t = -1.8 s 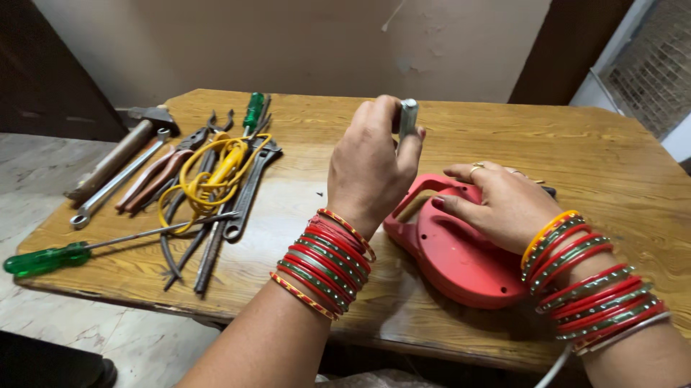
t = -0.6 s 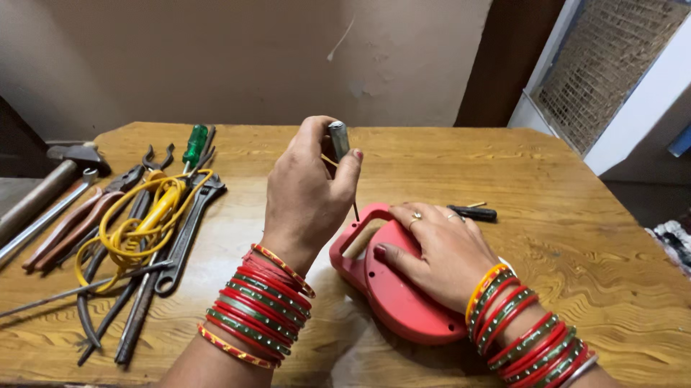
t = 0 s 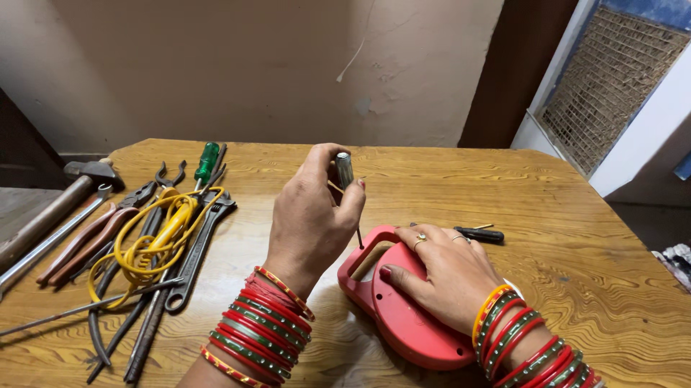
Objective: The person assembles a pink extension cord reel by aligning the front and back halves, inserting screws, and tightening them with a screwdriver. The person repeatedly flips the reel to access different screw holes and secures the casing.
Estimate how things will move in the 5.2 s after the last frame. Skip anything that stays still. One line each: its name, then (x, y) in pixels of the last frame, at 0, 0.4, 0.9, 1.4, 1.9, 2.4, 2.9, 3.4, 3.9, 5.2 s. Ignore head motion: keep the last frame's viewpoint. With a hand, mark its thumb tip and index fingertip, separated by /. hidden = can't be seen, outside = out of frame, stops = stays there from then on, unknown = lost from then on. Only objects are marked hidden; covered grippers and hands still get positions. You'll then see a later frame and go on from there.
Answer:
pink extension cord reel: (416, 300) (416, 297) (419, 299) (416, 298) (417, 299) (416, 300) (410, 300) (406, 301) (407, 303) (469, 318)
clear tester screwdriver: (351, 194) (349, 189) (350, 195) (350, 198) (351, 197) (350, 198) (349, 198) (349, 202) (351, 205) (425, 210)
left hand: (361, 182)/(343, 158) (363, 185)/(346, 159) (355, 183)/(345, 153) (353, 185)/(351, 149) (354, 183)/(350, 148) (365, 177)/(348, 149) (362, 167)/(353, 152) (363, 163)/(355, 155) (364, 168)/(354, 160) (442, 175)/(433, 163)
right hand: (388, 272)/(398, 225) (393, 272)/(402, 229) (392, 272)/(400, 231) (390, 272)/(399, 232) (391, 272)/(399, 232) (390, 272)/(398, 230) (388, 273)/(395, 231) (384, 274)/(394, 231) (383, 275)/(395, 230) (444, 284)/(455, 239)

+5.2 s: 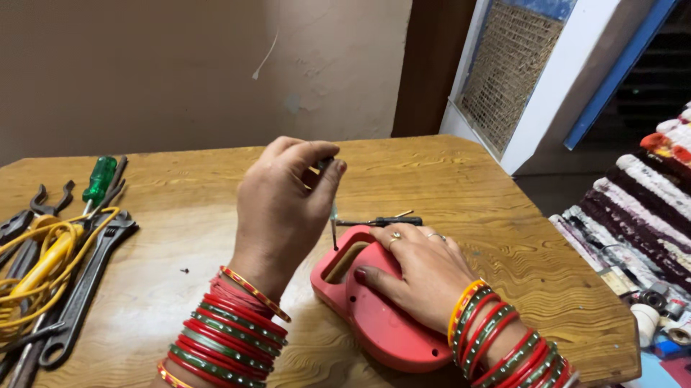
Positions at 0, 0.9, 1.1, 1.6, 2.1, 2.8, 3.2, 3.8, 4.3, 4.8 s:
left hand: (341, 164)/(332, 153) (348, 167)/(338, 152) (347, 167)/(333, 160) (348, 157)/(317, 162) (341, 166)/(335, 151) (340, 162)/(325, 162) (342, 168)/(333, 162) (347, 172)/(342, 159) (334, 168)/(329, 159) (333, 170)/(334, 161)

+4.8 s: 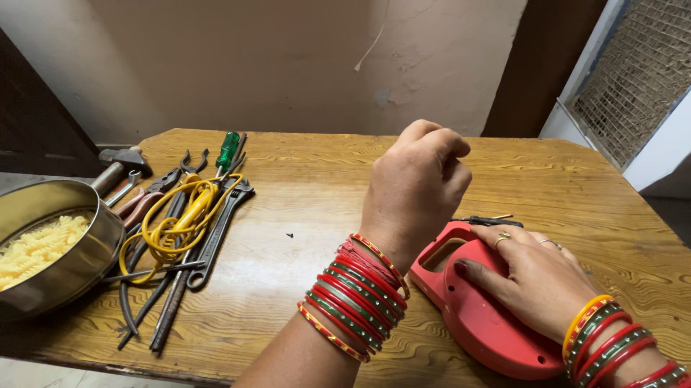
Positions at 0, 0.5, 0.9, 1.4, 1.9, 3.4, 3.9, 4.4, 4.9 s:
left hand: (460, 159)/(460, 149) (473, 155)/(459, 143) (451, 152)/(455, 127) (459, 158)/(459, 140) (462, 152)/(455, 135) (468, 156)/(457, 142) (470, 157)/(459, 141) (466, 157)/(460, 141) (476, 155)/(463, 146)

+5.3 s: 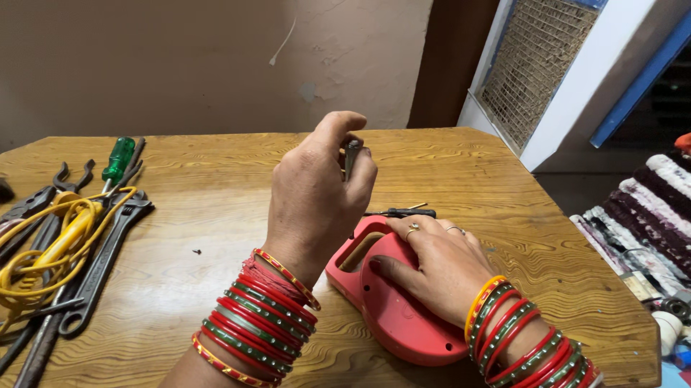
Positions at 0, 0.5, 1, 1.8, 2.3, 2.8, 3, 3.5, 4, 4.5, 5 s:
left hand: (366, 148)/(358, 121) (369, 144)/(363, 122) (362, 141)/(360, 119) (365, 144)/(358, 122) (358, 144)/(348, 125) (362, 147)/(353, 128) (366, 149)/(359, 131) (364, 151)/(359, 133) (364, 161)/(355, 136) (368, 162)/(360, 132) (359, 154)/(349, 125)

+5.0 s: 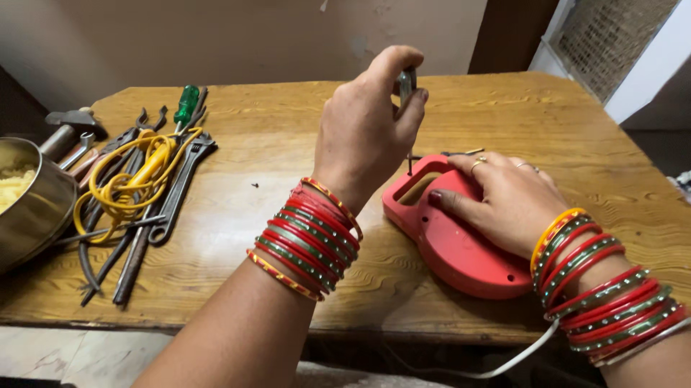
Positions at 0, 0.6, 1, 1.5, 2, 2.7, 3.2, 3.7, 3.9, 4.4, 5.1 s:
pink extension cord reel: (462, 228) (456, 229) (460, 236) (470, 238) (478, 241) (480, 241) (482, 240) (494, 238) (500, 236) (492, 236) (472, 233)
clear tester screwdriver: (408, 116) (414, 113) (416, 108) (409, 114) (414, 115) (416, 109) (416, 110) (422, 101) (422, 102) (430, 101) (431, 118)
left hand: (424, 87)/(416, 55) (430, 91)/(424, 56) (430, 78)/(421, 44) (419, 85)/(413, 53) (422, 89)/(416, 56) (424, 82)/(419, 47) (423, 82)/(418, 47) (426, 74)/(421, 35) (425, 77)/(417, 37) (432, 77)/(425, 30) (439, 96)/(436, 50)
right hand: (436, 197)/(452, 158) (430, 196)/(450, 160) (439, 205)/(453, 163) (447, 187)/(464, 157) (450, 166)/(456, 170) (456, 164)/(462, 167) (458, 164)/(466, 170) (480, 161)/(490, 164) (482, 156)/(496, 165) (478, 160)/(498, 172) (465, 169)/(482, 178)

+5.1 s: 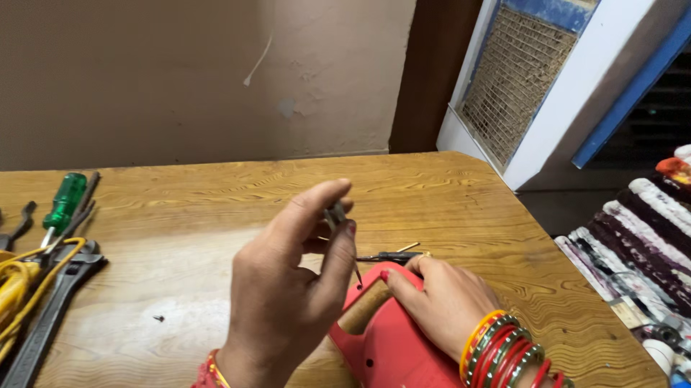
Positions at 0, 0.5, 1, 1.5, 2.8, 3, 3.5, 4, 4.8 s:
pink extension cord reel: (402, 343) (405, 331) (404, 304) (408, 287) (412, 272) (410, 276) (406, 285) (419, 298) (433, 302)
clear tester screwdriver: (345, 239) (303, 212) (287, 199) (273, 197) (299, 322) (299, 322) (297, 317) (276, 255) (411, 230)
left hand: (350, 226)/(342, 181) (280, 205)/(256, 163) (267, 207)/(234, 171) (244, 196)/(205, 162) (180, 311)/(160, 308) (176, 308)/(154, 308) (301, 285)/(273, 280) (276, 228)/(251, 198) (416, 252)/(380, 212)
right hand: (388, 273)/(407, 274) (409, 232)/(414, 255) (445, 225)/(434, 243) (461, 213)/(437, 228) (470, 207)/(448, 217) (467, 208)/(443, 220) (468, 216)/(450, 230) (473, 210)/(451, 221) (495, 215)/(457, 226)

